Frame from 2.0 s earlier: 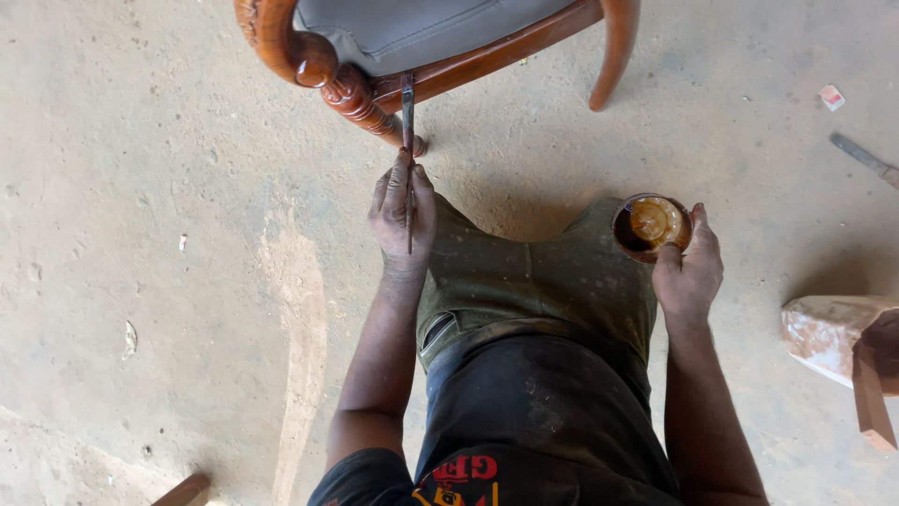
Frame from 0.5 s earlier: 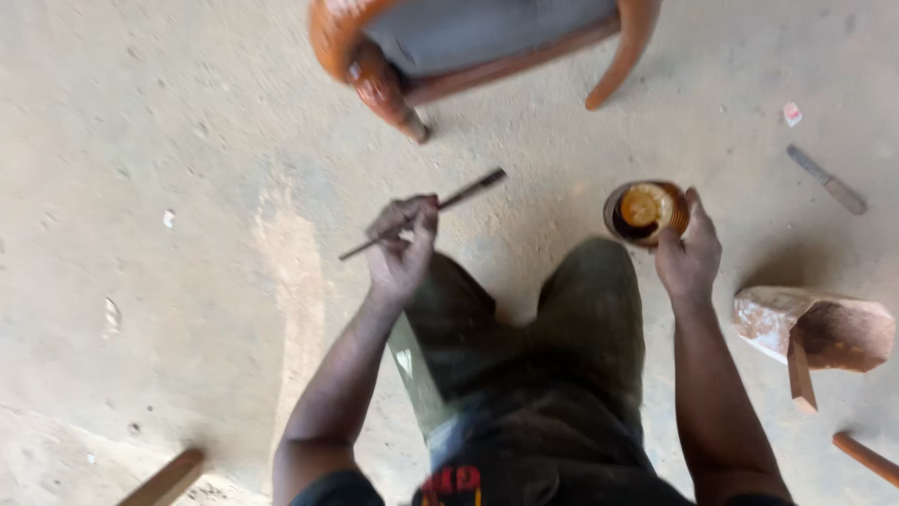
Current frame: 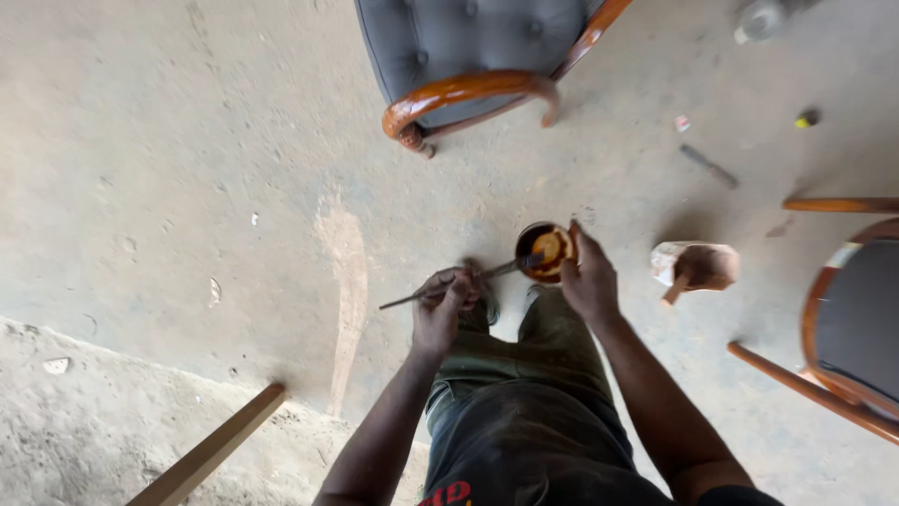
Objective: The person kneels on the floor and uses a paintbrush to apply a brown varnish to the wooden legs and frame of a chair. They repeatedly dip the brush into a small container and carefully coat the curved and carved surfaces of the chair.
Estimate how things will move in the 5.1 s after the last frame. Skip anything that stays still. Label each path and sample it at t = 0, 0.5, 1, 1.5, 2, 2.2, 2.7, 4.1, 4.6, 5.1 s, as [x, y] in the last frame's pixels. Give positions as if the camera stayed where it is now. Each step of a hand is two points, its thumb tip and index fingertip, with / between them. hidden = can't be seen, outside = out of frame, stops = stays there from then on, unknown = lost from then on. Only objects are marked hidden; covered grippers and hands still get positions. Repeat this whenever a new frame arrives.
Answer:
thin paintbrush: [458, 282] [579, 400] outside outside outside outside outside outside outside outside
small round varnish container: [546, 253] [641, 364] outside outside outside outside outside outside stops
left hand: [461, 280]/[471, 275] [601, 413]/[606, 394] outside outside outside outside outside outside outside outside
right hand: [572, 258]/[579, 222] [670, 390]/[704, 347] outside outside outside outside outside outside stops

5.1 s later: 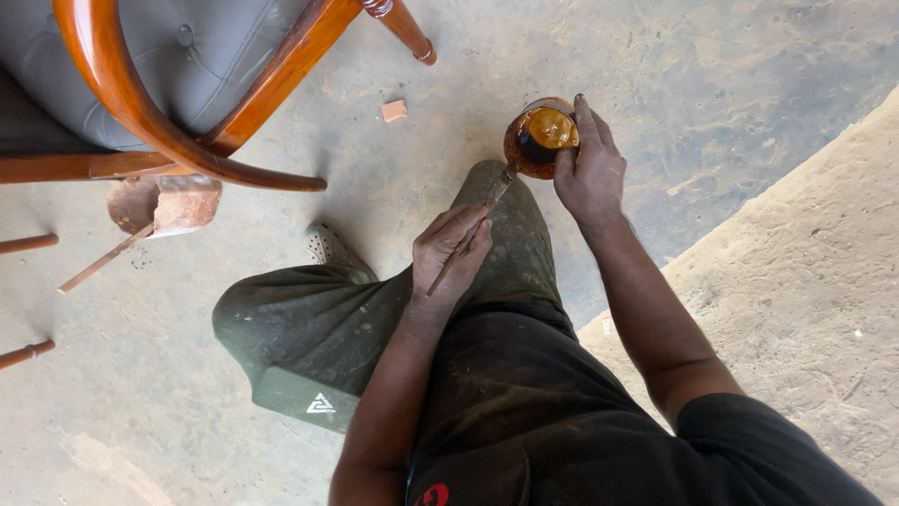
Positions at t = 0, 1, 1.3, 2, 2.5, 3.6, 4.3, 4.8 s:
thin paintbrush: [472, 231] [405, 225] [329, 148] [341, 64] [340, 68] [325, 98] [288, 148] [278, 159]
small round varnish container: [542, 139] [555, 132] [578, 164] [574, 167] [571, 170] [562, 166] [555, 160] [551, 161]
left hand: [488, 226]/[484, 204] [427, 216]/[416, 200] [345, 155]/[323, 129] [356, 70]/[331, 34] [353, 76]/[331, 42] [338, 104]/[316, 75] [298, 151]/[279, 129] [288, 159]/[266, 140]
right hand: [574, 147]/[585, 97] [586, 141]/[598, 94] [604, 180]/[626, 133] [601, 185]/[622, 138] [597, 188]/[618, 141] [587, 183]/[606, 134] [580, 177]/[598, 129] [576, 177]/[593, 129]

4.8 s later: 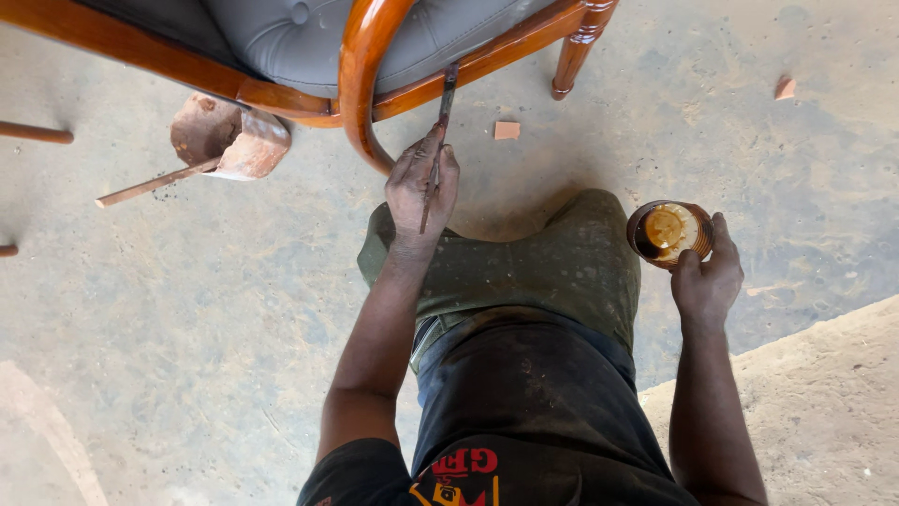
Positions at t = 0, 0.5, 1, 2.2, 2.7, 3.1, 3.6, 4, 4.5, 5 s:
thin paintbrush: [437, 149] [396, 171] [392, 172] [391, 166] [451, 146] [425, 159] [395, 174] [403, 186] [326, 199] [341, 174]
small round varnish container: [669, 233] [662, 233] [660, 232] [662, 227] [659, 228] [661, 229] [659, 224] [659, 224] [668, 213] [669, 213]
left hand: [445, 152]/[434, 127] [406, 164]/[393, 142] [401, 162]/[388, 142] [399, 161]/[385, 141] [460, 144]/[446, 119] [437, 152]/[424, 131] [406, 171]/[387, 152] [409, 187]/[393, 168] [331, 194]/[322, 182] [349, 170]/[334, 154]
right hand: [694, 256]/[724, 217] [688, 254]/[717, 216] [686, 255]/[716, 217] [688, 250]/[716, 211] [686, 249]/[714, 210] [688, 251]/[716, 212] [684, 244]/[712, 204] [684, 243]/[713, 204] [696, 230]/[719, 189] [700, 230]/[721, 187]

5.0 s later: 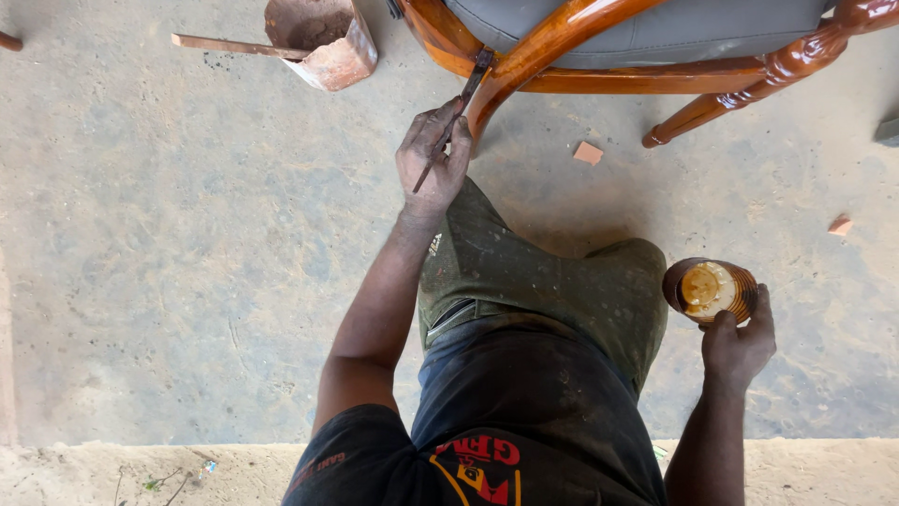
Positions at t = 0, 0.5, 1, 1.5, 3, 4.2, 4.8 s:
thin paintbrush: [451, 122] [446, 133] [437, 115] [435, 112] [425, 128] [693, 119] [690, 121]
small round varnish container: [709, 291] [706, 294] [702, 292] [700, 292] [699, 290] [702, 310] [699, 309]
left hand: [461, 122]/[454, 100] [457, 131]/[452, 108] [447, 115]/[441, 89] [448, 112]/[443, 89] [431, 129]/[423, 110] [697, 131]/[717, 97] [696, 133]/[718, 100]
right hand: [733, 318]/[768, 288] [727, 321]/[763, 291] [724, 318]/[761, 290] [723, 320]/[760, 292] [720, 316]/[757, 286] [718, 339]/[756, 312] [717, 335]/[755, 310]

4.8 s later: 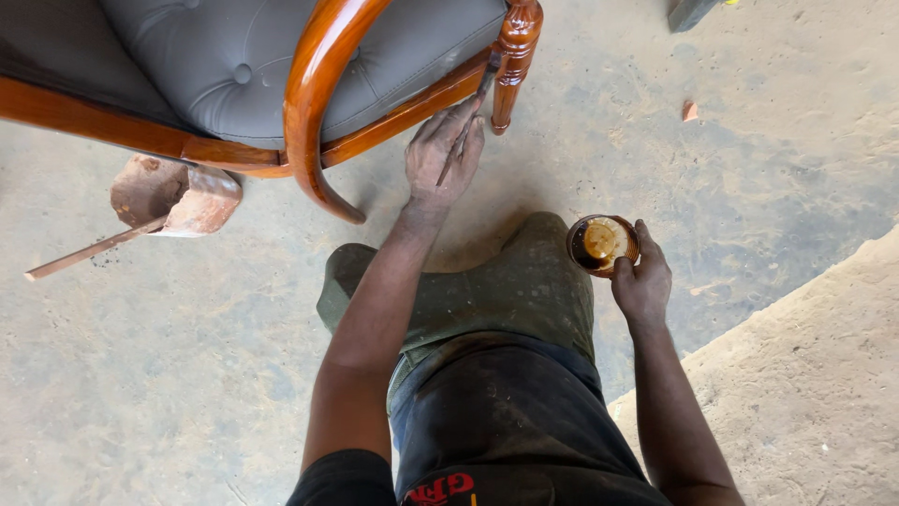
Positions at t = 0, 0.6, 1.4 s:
thin paintbrush: [468, 118] [430, 152] [359, 208]
left hand: [479, 124]/[475, 93] [441, 155]/[431, 130] [367, 204]/[354, 188]

